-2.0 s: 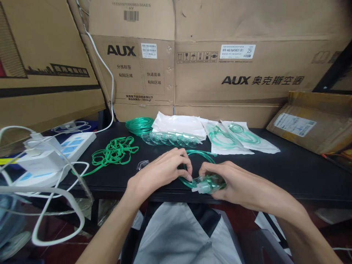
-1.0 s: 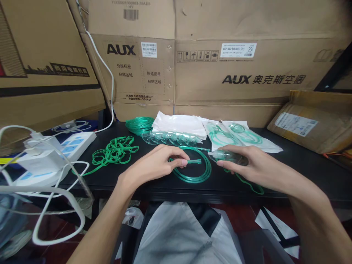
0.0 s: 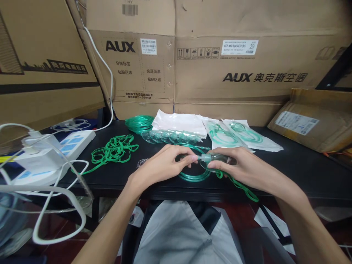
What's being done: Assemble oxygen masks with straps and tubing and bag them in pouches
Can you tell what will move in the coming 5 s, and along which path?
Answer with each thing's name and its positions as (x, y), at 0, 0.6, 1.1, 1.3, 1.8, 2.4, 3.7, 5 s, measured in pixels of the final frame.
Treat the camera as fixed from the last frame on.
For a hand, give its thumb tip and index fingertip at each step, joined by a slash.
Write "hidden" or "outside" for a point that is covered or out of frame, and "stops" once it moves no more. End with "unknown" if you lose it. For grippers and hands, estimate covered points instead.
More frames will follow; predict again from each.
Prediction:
clear oxygen mask with green strap: (216, 159) (212, 157) (210, 159) (211, 161) (214, 162) (210, 157) (210, 152) (211, 158)
left hand: (197, 157)/(195, 167) (198, 152)/(199, 154) (197, 154)/(199, 152) (198, 154)/(199, 154) (196, 152)/(201, 156) (192, 154)/(195, 163) (197, 152)/(194, 161) (199, 152)/(201, 152)
right hand: (209, 165)/(205, 155) (206, 159)/(208, 164) (207, 153)/(206, 167) (206, 156)/(211, 169) (211, 161)/(214, 168) (207, 159)/(204, 156) (209, 156)/(202, 154) (207, 157)/(212, 166)

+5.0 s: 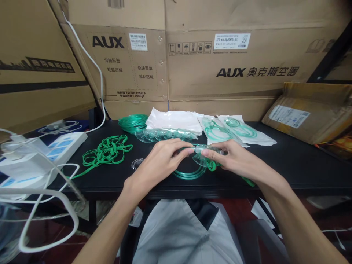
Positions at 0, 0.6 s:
right hand: (201, 154)/(206, 163) (205, 150)/(199, 157)

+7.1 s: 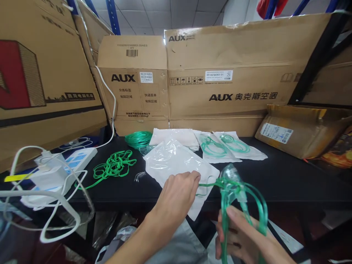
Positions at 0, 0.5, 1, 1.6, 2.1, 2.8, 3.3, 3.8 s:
clear oxygen mask with green strap: (232, 183) (206, 191) (207, 193) (208, 198) (199, 184) (197, 180) (191, 177) (185, 174)
coil of green tubing: (244, 213) (225, 227) (231, 225) (231, 224) (250, 228) (246, 226) (229, 203) (216, 186)
white pouch with clear front: (179, 170) (175, 170) (177, 170) (175, 173) (188, 161) (192, 173) (188, 178) (203, 182)
left hand: (199, 179)/(203, 183) (195, 176)/(200, 174) (198, 181)/(206, 177) (204, 181)/(210, 184) (218, 190)/(225, 189) (219, 185)/(227, 188) (225, 194)/(232, 193) (237, 207)/(243, 209)
right hand: (227, 205)/(220, 223) (211, 201)/(212, 246) (214, 196)/(220, 245) (220, 212)/(232, 232) (214, 188)/(227, 229) (215, 193)/(222, 230) unknown

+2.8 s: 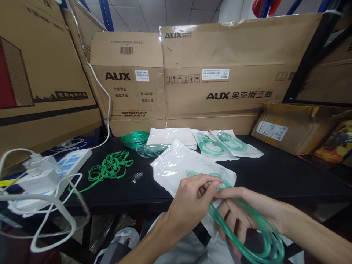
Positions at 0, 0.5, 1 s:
clear oxygen mask with green strap: (195, 180) (189, 176) (183, 173)
coil of green tubing: (245, 224) (227, 201) (214, 185)
white pouch with clear front: (190, 172) (186, 177) (201, 181)
left hand: (217, 184)/(225, 186) (224, 192)/(231, 191) (235, 205)/(241, 207)

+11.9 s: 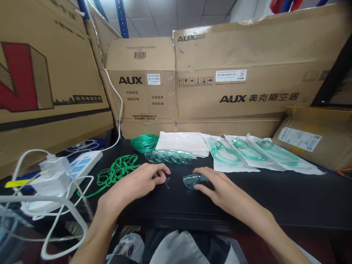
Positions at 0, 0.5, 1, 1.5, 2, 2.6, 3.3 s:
clear oxygen mask without strap: (195, 180) (197, 183) (198, 183) (197, 184) (199, 173) (204, 170) (206, 170)
small metal nose clip: (167, 181) (183, 181) (185, 178) (188, 174) (190, 170) (198, 163) (201, 165)
left hand: (166, 178)/(170, 178) (179, 178)/(182, 184) (187, 181)/(189, 180) (190, 181)/(191, 178) (191, 169)/(188, 167) (200, 162)/(199, 171) (200, 168)/(204, 161)
right hand: (198, 188)/(194, 172) (197, 187)/(194, 174) (196, 186)/(193, 179) (196, 186)/(192, 179) (198, 178)/(195, 168) (207, 161)/(200, 160) (205, 169)/(206, 164)

